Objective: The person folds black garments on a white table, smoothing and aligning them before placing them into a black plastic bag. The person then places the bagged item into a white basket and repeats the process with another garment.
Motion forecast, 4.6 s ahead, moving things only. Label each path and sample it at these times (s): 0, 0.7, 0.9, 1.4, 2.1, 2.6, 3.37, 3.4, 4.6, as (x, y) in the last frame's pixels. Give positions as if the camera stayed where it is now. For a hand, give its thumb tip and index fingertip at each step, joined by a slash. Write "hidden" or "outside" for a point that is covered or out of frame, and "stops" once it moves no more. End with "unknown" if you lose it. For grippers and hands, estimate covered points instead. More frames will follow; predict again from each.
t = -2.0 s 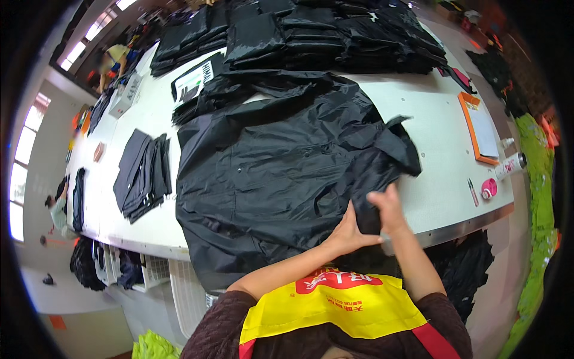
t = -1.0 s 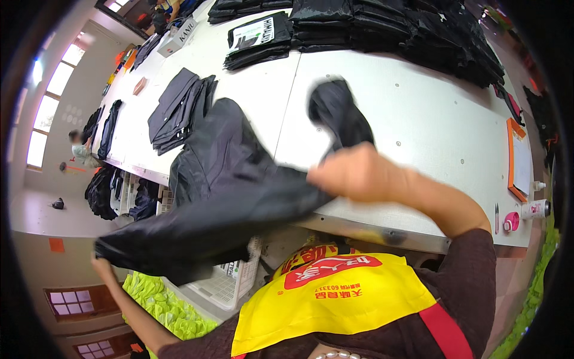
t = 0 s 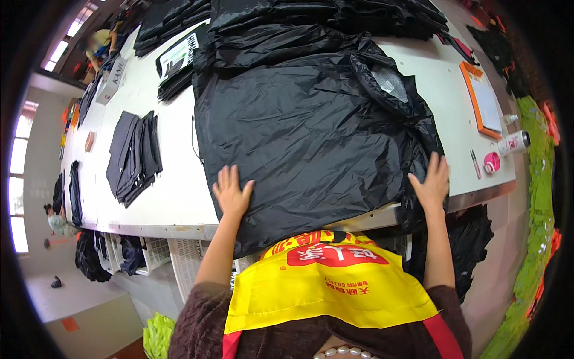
black rain jacket: (309, 135) (306, 120) (310, 119) (312, 129) (296, 127) (298, 136) (303, 128) (304, 126) (299, 136)
left hand: (251, 183)/(232, 167) (233, 183)/(216, 170) (225, 194)/(203, 181) (254, 215)/(236, 192) (373, 223)/(383, 197) (376, 225)/(384, 200) (316, 212)/(308, 179) (323, 213)/(318, 185) (205, 200)/(207, 208)
right hand: (413, 174)/(435, 153) (396, 104)/(416, 95) (403, 124)/(422, 111) (438, 186)/(451, 177) (407, 227)/(410, 219) (399, 131)/(380, 124) (360, 170)/(367, 143) (357, 170)/(366, 142) (372, 187)/(369, 157)

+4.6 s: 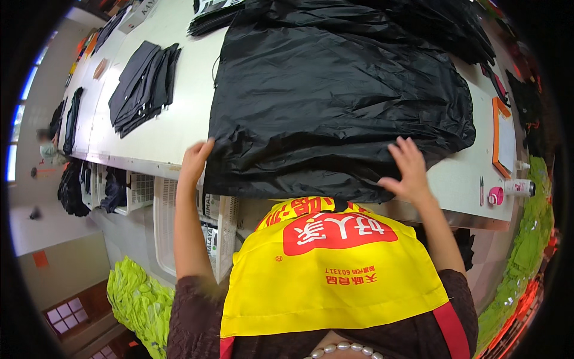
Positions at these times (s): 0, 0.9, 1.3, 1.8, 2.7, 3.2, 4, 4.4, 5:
black rain jacket: (332, 103) (341, 115) (346, 116) (357, 116) (346, 107) (320, 115) (325, 120) (328, 127) (331, 121)
left hand: (211, 142)/(209, 152) (243, 204)/(242, 176) (217, 181)/(229, 163) (230, 195)/(225, 159) (228, 155)/(223, 157) (217, 181)/(196, 165) (174, 174)/(179, 168) (199, 136)/(187, 133) (254, 164)/(237, 136)
right hand: (387, 177)/(393, 146) (386, 218)/(394, 194) (458, 156)/(462, 157) (487, 142)/(486, 144) (414, 152)/(417, 131) (411, 194)/(410, 167) (428, 195)/(426, 188) (424, 179)/(433, 174) (394, 188)/(405, 166)

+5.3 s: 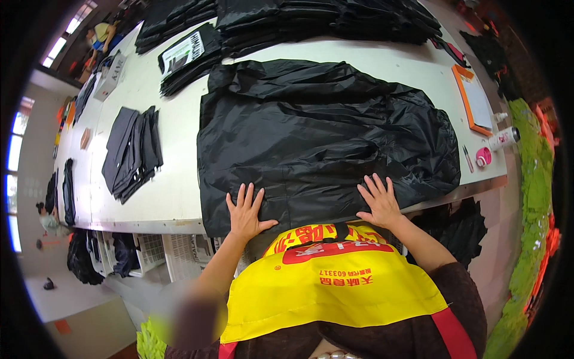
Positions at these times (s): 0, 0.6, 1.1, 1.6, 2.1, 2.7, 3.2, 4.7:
black rain jacket: (318, 144) (304, 130) (304, 125) (322, 125) (311, 123) (312, 88) (310, 129) (286, 130)
left hand: (277, 221)/(262, 191) (209, 113)/(196, 114) (200, 97)/(202, 104) (238, 107)/(223, 93) (249, 38)/(245, 46) outside (201, 126)/(207, 135) (193, 119)/(194, 114)
right hand: (359, 214)/(362, 187) (385, 102)/(378, 81) (384, 62)/(393, 69) (418, 78)/(421, 83) (383, 70)/(390, 71) (350, 65)/(352, 59) (383, 106)/(385, 99) (385, 82)/(382, 75)

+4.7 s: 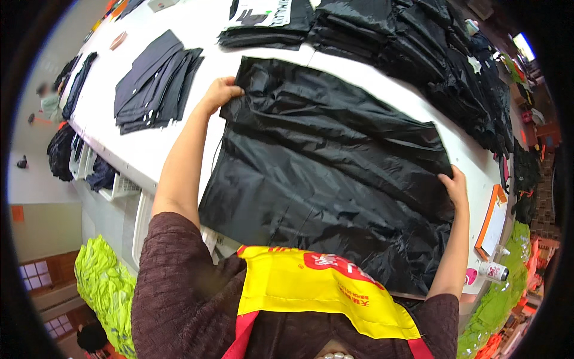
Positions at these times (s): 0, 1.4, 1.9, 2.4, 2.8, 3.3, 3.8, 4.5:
black rain jacket: (332, 166) (355, 203) (356, 201) (341, 192) (372, 193) (372, 190) (358, 181) (314, 175)
folded black rain pants: hidden hidden hidden hidden (435, 29) (435, 29) (425, 26) (392, 163)
left hand: (240, 92)/(245, 87) (212, 175)/(207, 175) (216, 178)/(209, 175) (217, 191)/(219, 184) (318, 192)/(314, 181) (326, 185)/(312, 190) (321, 194)/(309, 201) (328, 179)/(315, 189)
right hand: (442, 176)/(443, 167) (455, 231)/(463, 228) (471, 222)/(475, 225) (277, 217)/(269, 196) (266, 222)/(261, 204) (447, 114)/(447, 111) (434, 45)/(433, 45) (406, 215)/(409, 207)

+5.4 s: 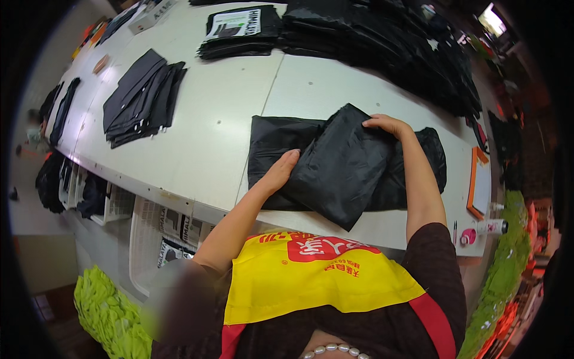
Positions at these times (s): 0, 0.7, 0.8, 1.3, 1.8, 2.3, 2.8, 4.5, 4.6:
black rain jacket: (287, 148) (274, 153) (270, 154) (384, 163) (373, 168) (314, 154) (300, 157) (289, 158) (302, 160)
folded black rain pants: (341, 166) (365, 154) (344, 141) (306, 165) (311, 161) (261, 153) hidden hidden hidden
left hand: (295, 152)/(299, 150) (298, 153)/(302, 146) (314, 174)/(311, 158) (326, 226)/(337, 212) (318, 175)/(316, 143) (320, 171)/(315, 143) (312, 244)/(317, 230) (263, 194)/(280, 181) (268, 191)/(286, 181)
right hand: (362, 125)/(367, 127) (425, 148)/(413, 140) (406, 147)/(393, 145) (342, 152)/(342, 148) (440, 177)/(439, 185) (304, 176)/(306, 156) (245, 182)/(242, 170) (306, 166)/(332, 141) (310, 165)/(331, 145)

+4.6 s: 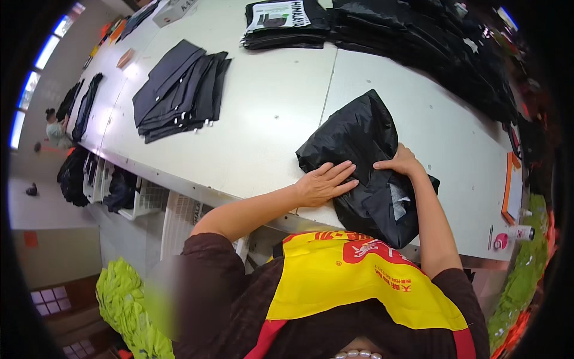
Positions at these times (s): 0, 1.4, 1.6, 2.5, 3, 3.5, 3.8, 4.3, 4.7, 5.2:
black rain jacket: (363, 162) (403, 158) (407, 163) (448, 182) (449, 190) (403, 212) (401, 197) (400, 189) (395, 184) (396, 193)
black zippered pouch: (167, 79) (162, 73) (164, 74) (337, 146) (349, 158) (351, 143) (361, 144) (372, 130) (367, 120) (401, 126)
left hand: (328, 192)/(349, 183) (174, 95)/(174, 92) (166, 95)/(165, 92) (369, 200)/(370, 192) (348, 188)/(347, 181) (347, 161)/(344, 160) (356, 177)/(354, 175) (343, 171)/(342, 161) (340, 165)/(339, 153) (375, 162)/(378, 158)
right hand: (369, 166)/(385, 146) (403, 185)/(416, 154) (406, 190)/(419, 159) (444, 198)/(458, 179) (443, 203)/(457, 182) (412, 231)/(417, 205) (403, 213)/(411, 185) (398, 199)/(411, 178) (395, 195)/(409, 174) (389, 199)/(406, 182)

